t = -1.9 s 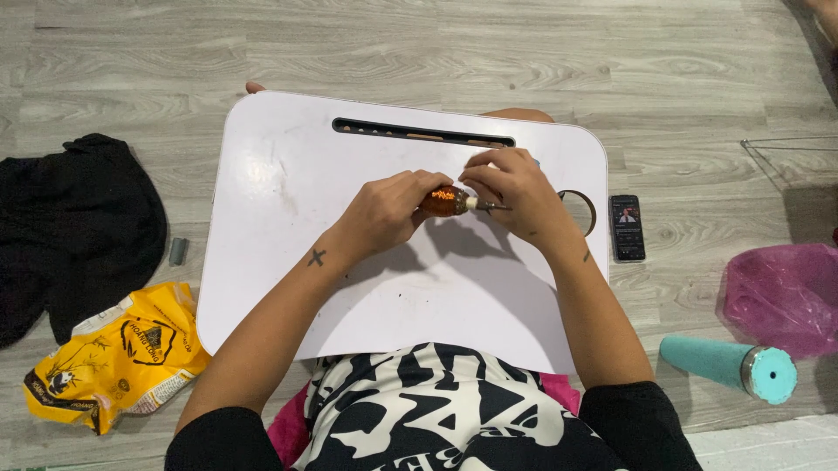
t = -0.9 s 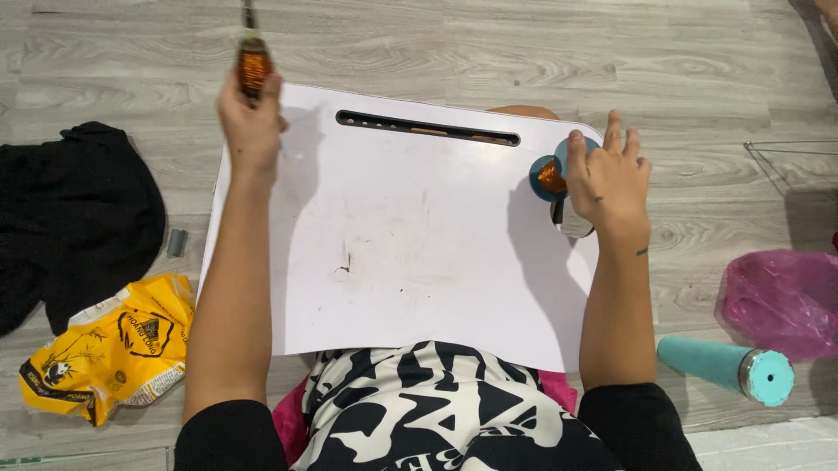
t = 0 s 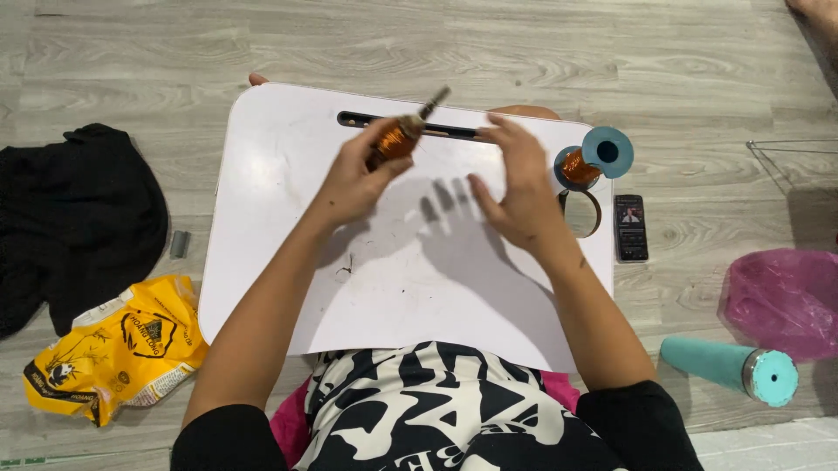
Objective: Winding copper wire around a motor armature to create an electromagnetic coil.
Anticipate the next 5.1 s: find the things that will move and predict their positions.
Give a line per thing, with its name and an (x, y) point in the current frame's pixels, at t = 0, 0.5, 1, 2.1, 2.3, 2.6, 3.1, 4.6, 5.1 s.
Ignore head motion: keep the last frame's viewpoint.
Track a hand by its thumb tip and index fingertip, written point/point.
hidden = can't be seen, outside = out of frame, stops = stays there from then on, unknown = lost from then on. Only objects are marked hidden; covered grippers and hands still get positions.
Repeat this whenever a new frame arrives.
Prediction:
copper-wound motor armature: (397, 140) (419, 170) (426, 174) (460, 108) (478, 149) (516, 103) (599, 27) (509, 145) (505, 88)
left hand: (408, 160)/(407, 119) (417, 193)/(423, 159) (413, 193)/(414, 164) (439, 114)/(438, 91) (455, 141)/(468, 123) (501, 126)/(506, 80) (604, 58)/(587, 1) (489, 133)/(514, 114) (506, 116)/(516, 67)
right hand: (477, 173)/(485, 137) (448, 202)/(445, 203) (454, 221)/(443, 223) (478, 165)/(472, 171) (503, 127)/(490, 128) (539, 89)/(533, 97) (633, 111)/(623, 112) (507, 89)/(507, 93) (659, 61)/(611, 94)

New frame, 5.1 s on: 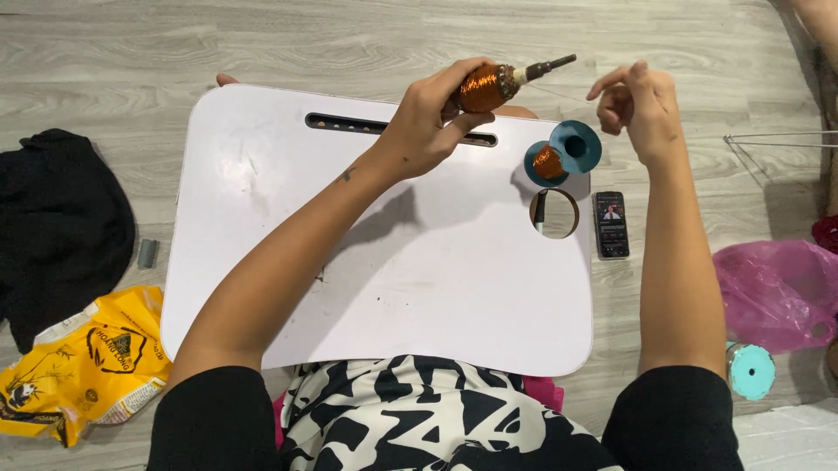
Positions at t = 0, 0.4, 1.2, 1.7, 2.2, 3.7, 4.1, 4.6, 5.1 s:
copper-wound motor armature: (487, 88) (464, 56) (376, 20) (352, 42) (268, 41) (375, 172) (412, 236) (405, 220) (401, 162)
left hand: (488, 116)/(497, 67) (475, 85)/(471, 32) (397, 49)/outside (380, 62)/(369, 28) (298, 55)/(283, 29) (351, 185)/(362, 135) (392, 234)/(385, 211) (386, 205)/(381, 206) (385, 165)/(385, 153)
right hand: (639, 60)/(593, 93) (594, 143)/(584, 123) (553, 59)/(547, 70) (610, 85)/(604, 93) (552, 217)/(546, 216) (416, 209)/(403, 209) (413, 177)/(400, 187) (424, 190)/(414, 194) (416, 219)/(416, 219)

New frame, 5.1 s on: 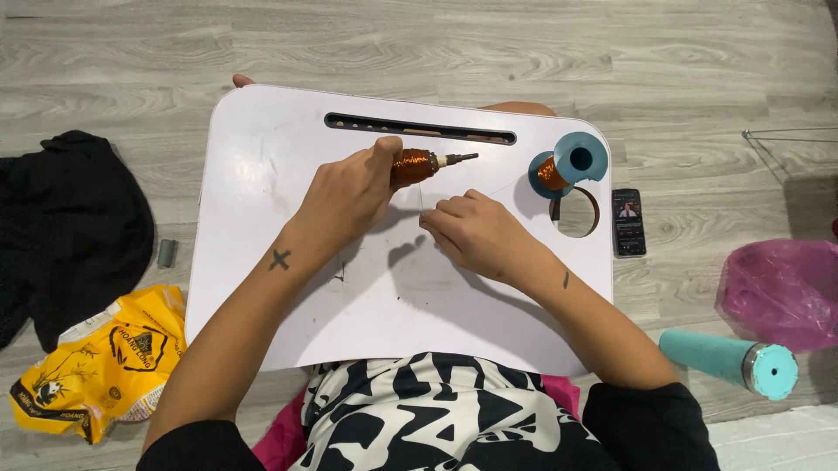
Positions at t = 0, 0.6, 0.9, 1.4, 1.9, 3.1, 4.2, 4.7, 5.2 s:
copper-wound motor armature: (414, 165) (439, 213) (425, 178) (413, 183) (420, 200) (420, 171) (414, 165) (413, 162) (401, 159)
left hand: (398, 168)/(398, 155) (417, 229)/(424, 197) (420, 199)/(425, 154) (405, 204)/(408, 171) (412, 220)/(426, 185) (414, 168)/(425, 155) (412, 167)/(425, 158) (420, 177)/(427, 162) (418, 168)/(420, 158)
right hand: (429, 222)/(429, 222) (449, 164)/(438, 167) (443, 188)/(429, 192) (429, 195)/(426, 189) (432, 184)/(429, 180) (442, 163)/(435, 165) (433, 174)/(437, 173) (431, 179)/(433, 177) (534, 139)/(536, 170)

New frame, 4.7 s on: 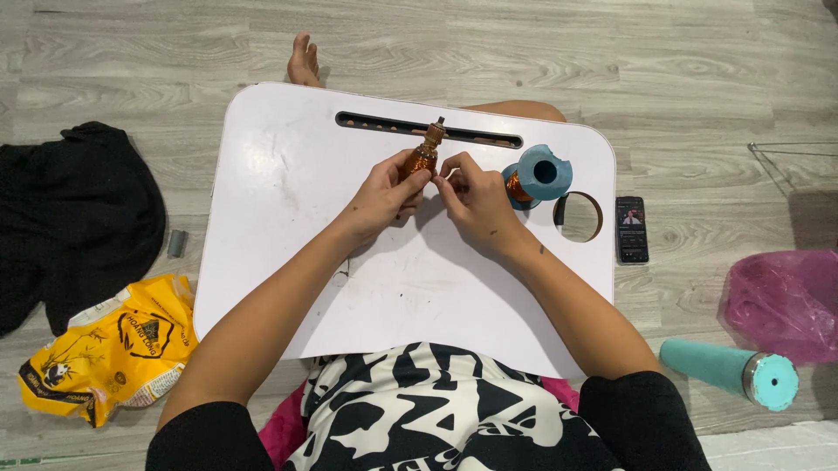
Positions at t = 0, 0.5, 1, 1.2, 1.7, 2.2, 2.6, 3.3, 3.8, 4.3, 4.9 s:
copper-wound motor armature: (420, 162) (408, 159) (376, 127) (337, 110) (115, 53) (285, 114) (420, 177) (440, 245) (427, 204) (407, 184) (443, 241)
blue spool of copper wire: (534, 178) (534, 178) (527, 179) (539, 179) (589, 164) (600, 161) stops
left hand: (427, 177)/(434, 163) (424, 168)/(426, 158) (394, 130)/(395, 125) (352, 111)/(354, 104) (133, 57)/(133, 44) (315, 122)/(308, 109) (432, 198)/(436, 172) (425, 250)/(437, 213) (424, 209)/(412, 175) (399, 188)/(391, 149) (431, 252)/(437, 207)
right hand: (437, 179)/(439, 177) (538, 140)/(541, 171) (523, 151)/(547, 194) (534, 154)/(559, 196) (584, 133)/(608, 188) (547, 149)/(562, 144) (444, 202)/(448, 197) (451, 198)/(451, 191) (440, 208)/(440, 207) (432, 214)/(433, 213) (445, 202)/(446, 201)

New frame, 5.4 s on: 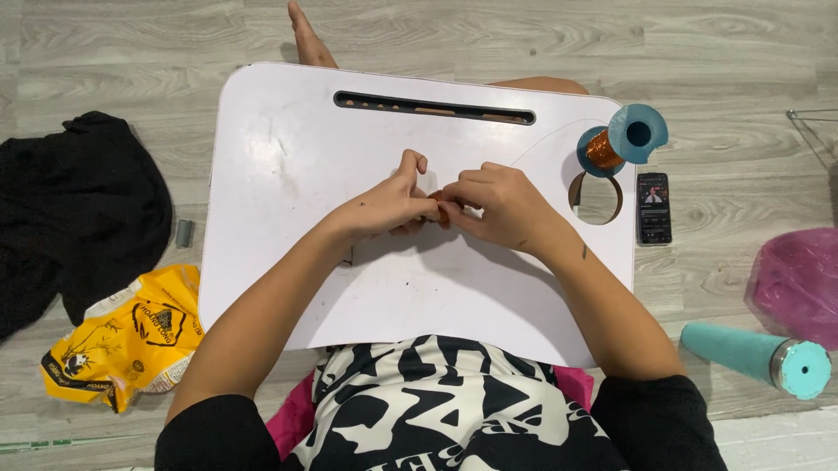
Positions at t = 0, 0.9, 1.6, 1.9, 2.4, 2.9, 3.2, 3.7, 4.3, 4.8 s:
copper-wound motor armature: (436, 204) (434, 209) (436, 195) (426, 175) (405, 146) (379, 135) (294, 118) (186, 122) (36, 127) (428, 173)
blue spool of copper wire: (619, 143) (619, 143) (619, 143) (619, 143) (619, 143) (574, 169) (587, 164) (600, 143) (611, 148) (622, 148)
left hand: (439, 211)/(431, 172) (417, 219)/(424, 166) (435, 204)/(425, 163) (418, 180)/(424, 151) (420, 164)/(422, 157) (402, 151)/(399, 153) (314, 132)/(313, 132) unknown
right hand: (448, 203)/(443, 197) (447, 197)/(442, 191) (448, 198)/(449, 197) (445, 198)/(446, 197) (540, 143)/(552, 157) (593, 136)/(610, 195) (591, 135)/(612, 177) (605, 120)/(628, 165) (620, 116)/(638, 171) (467, 205)/(472, 185)

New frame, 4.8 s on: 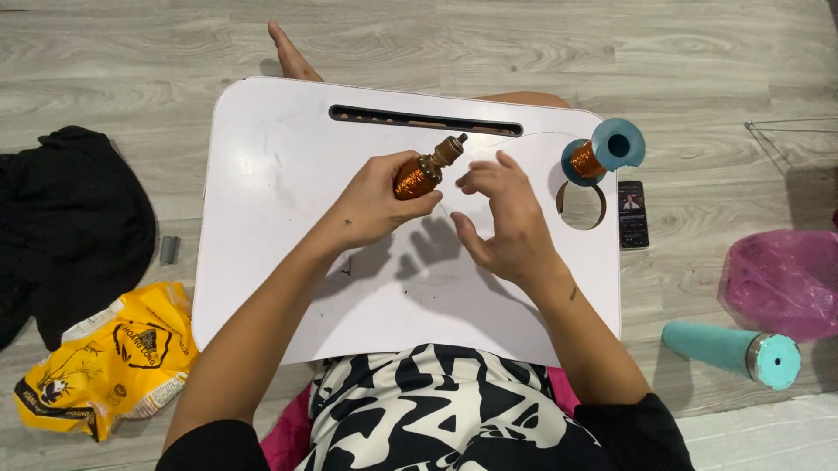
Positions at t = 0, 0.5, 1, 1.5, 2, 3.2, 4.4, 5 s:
copper-wound motor armature: (416, 177) (411, 179) (429, 222) (432, 196) (445, 254) (421, 200) (409, 203) (423, 208)
left hand: (431, 202)/(429, 187) (427, 202)/(425, 186) (413, 231)/(424, 192) (428, 212)/(414, 169) (428, 258)/(436, 211) (425, 213)/(403, 170) (401, 218)/(393, 165) (426, 226)/(409, 179)
right hand: (457, 208)/(461, 188) (438, 207)/(423, 205) (447, 206)/(449, 207) (447, 213)/(449, 213) (457, 199)/(453, 198) (440, 235)/(439, 235) (432, 219)/(430, 222) (442, 218)/(443, 218)

